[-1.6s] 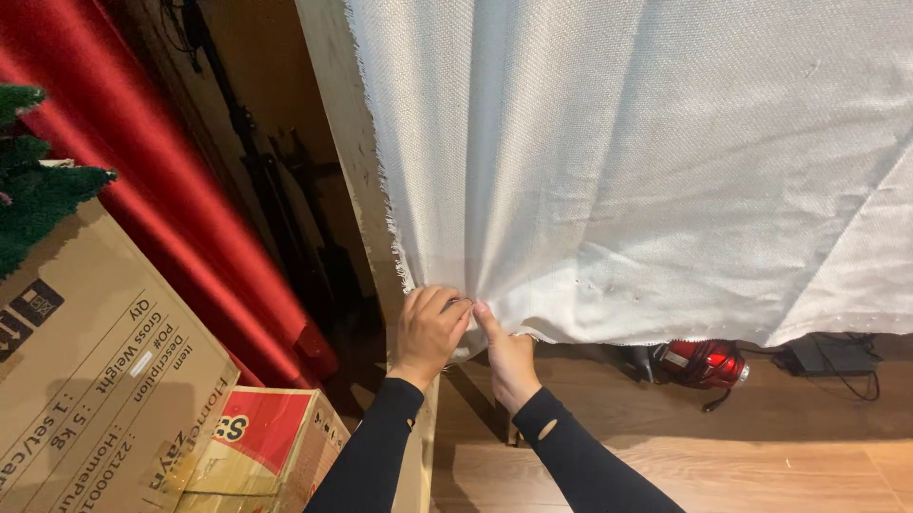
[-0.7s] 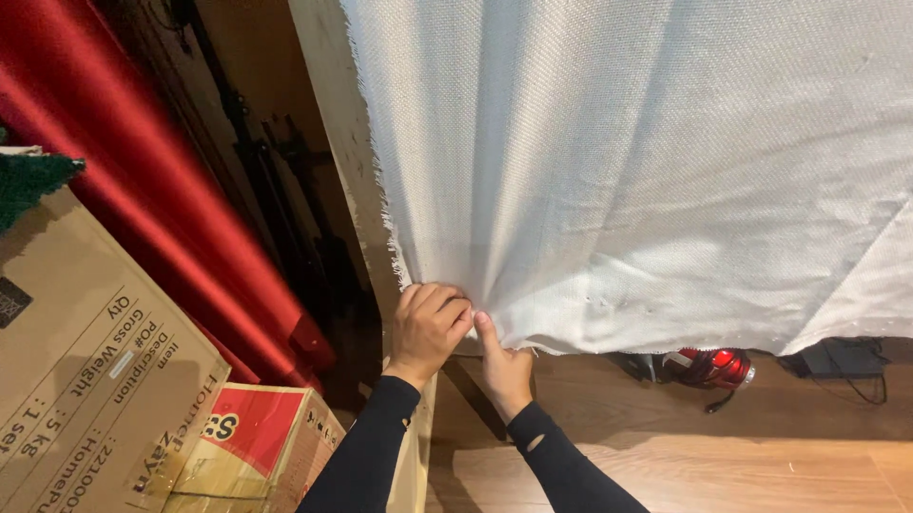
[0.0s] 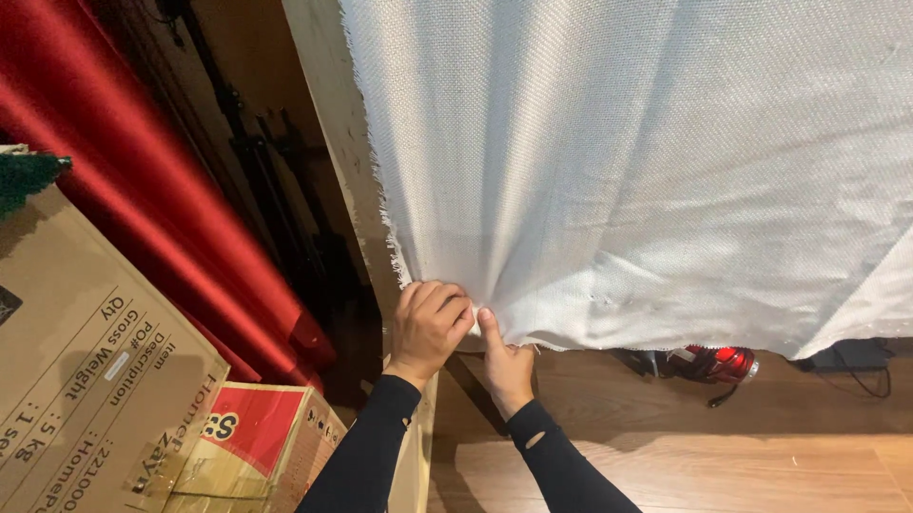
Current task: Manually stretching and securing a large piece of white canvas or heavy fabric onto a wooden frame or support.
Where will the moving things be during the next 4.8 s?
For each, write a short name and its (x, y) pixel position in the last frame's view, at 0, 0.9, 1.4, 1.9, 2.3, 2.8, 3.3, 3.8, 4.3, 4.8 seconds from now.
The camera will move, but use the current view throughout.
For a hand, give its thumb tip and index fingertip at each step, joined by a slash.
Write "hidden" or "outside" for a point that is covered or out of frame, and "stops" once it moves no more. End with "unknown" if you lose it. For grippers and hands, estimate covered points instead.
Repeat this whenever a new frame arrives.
white woven fabric: (632, 174) (631, 174) (631, 171) (620, 168) (619, 172) (620, 175) (619, 180) (620, 185) (623, 188) (615, 183)
left hand: (469, 307)/(464, 307) (474, 309)/(469, 304) (474, 311)/(470, 303) (474, 309)/(471, 301) (474, 305)/(469, 300) (475, 305)/(469, 303) (474, 303)/(469, 306) (478, 312)/(470, 317) (477, 311)/(469, 315) (487, 320)/(484, 309)
right hand: (486, 314)/(487, 315) (487, 313)/(491, 308) (485, 311)/(486, 312) (482, 307)/(483, 303) (486, 301)/(494, 292) (488, 294)/(487, 294) (491, 312)/(479, 322) (501, 327)/(491, 335) (500, 322)/(491, 328) (496, 318)/(491, 309)

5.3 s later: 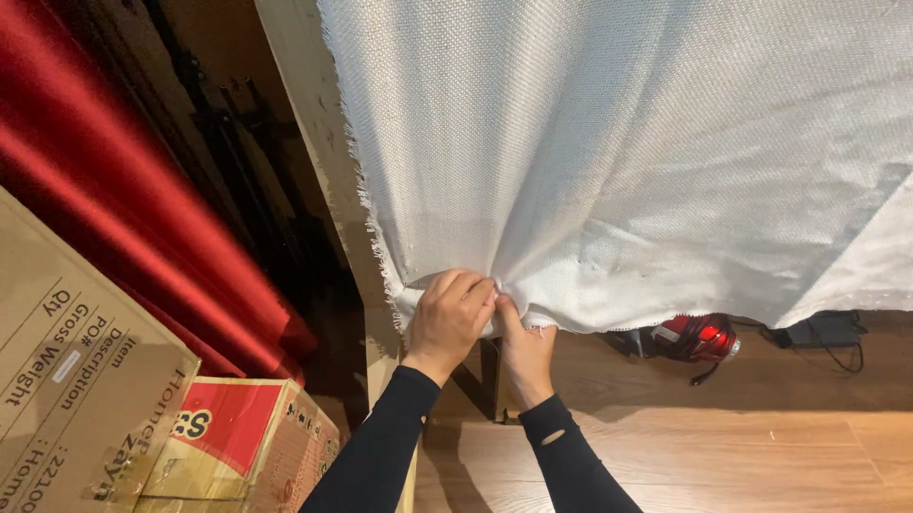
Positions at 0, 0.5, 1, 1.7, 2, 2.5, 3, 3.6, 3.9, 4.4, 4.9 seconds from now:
white woven fabric: (622, 158) (626, 160) (628, 172) stops
left hand: (492, 296)/(489, 285) (492, 299)/(491, 285) (493, 298)/(489, 298) (496, 300)/(491, 301) (499, 301)/(494, 301) (499, 299)/(497, 292) (498, 299)/(496, 293) (502, 299)/(497, 296) (503, 297)/(498, 293) (502, 296)/(498, 293) (506, 304)/(510, 283)
right hand: (502, 299)/(505, 289) (507, 290)/(504, 285) (511, 316)/(508, 308) (519, 317)/(518, 308) (523, 315)/(525, 304) (522, 308)/(526, 296) (510, 301)/(526, 283) (514, 309)/(532, 289) (521, 306)/(537, 286) (520, 304)/(537, 284) (518, 292)/(532, 276)

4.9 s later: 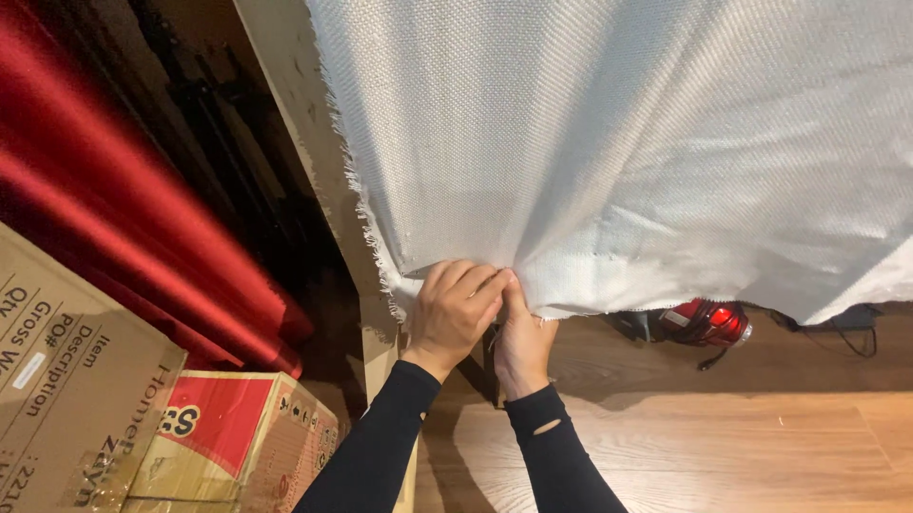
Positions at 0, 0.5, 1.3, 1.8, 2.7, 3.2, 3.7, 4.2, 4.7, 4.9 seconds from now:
white woven fabric: (621, 152) (616, 151) (608, 157) (603, 166) stops
left hand: (500, 292)/(504, 269) (498, 287)/(497, 272) (501, 287)/(495, 282) stops
right hand: (512, 278)/(526, 261) (514, 271)/(527, 251) (518, 296)/(533, 279) (517, 292)/(529, 279) (518, 291)/(530, 277) (521, 290)/(537, 274) (524, 292)/(540, 275) (522, 290)/(529, 276) (523, 294)/(536, 276) (522, 289)/(528, 274)

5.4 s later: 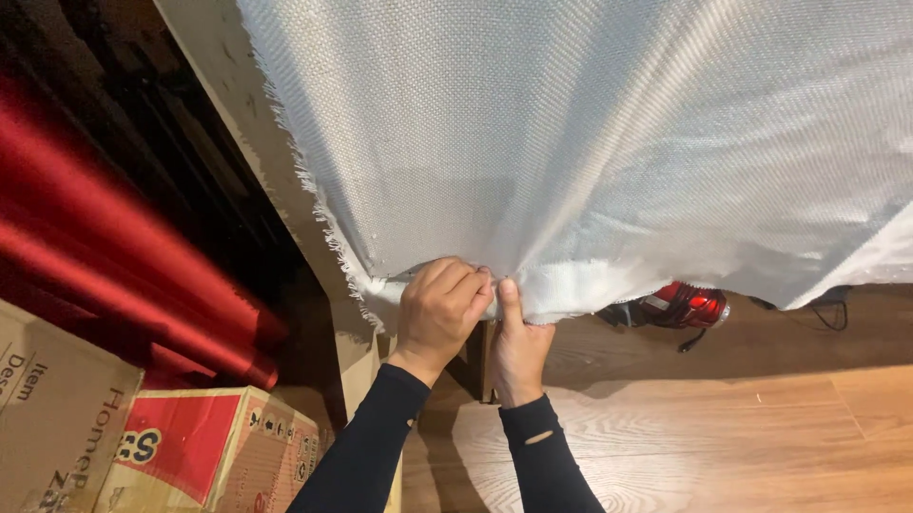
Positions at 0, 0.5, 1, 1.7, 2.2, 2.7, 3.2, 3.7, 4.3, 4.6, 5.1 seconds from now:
left hand: (490, 282)/(482, 283) (489, 282)/(484, 277) (494, 289)/(496, 267) (497, 284)/(492, 279) (496, 285)/(492, 281) (499, 284)/(493, 277) (504, 288)/(498, 286) stops

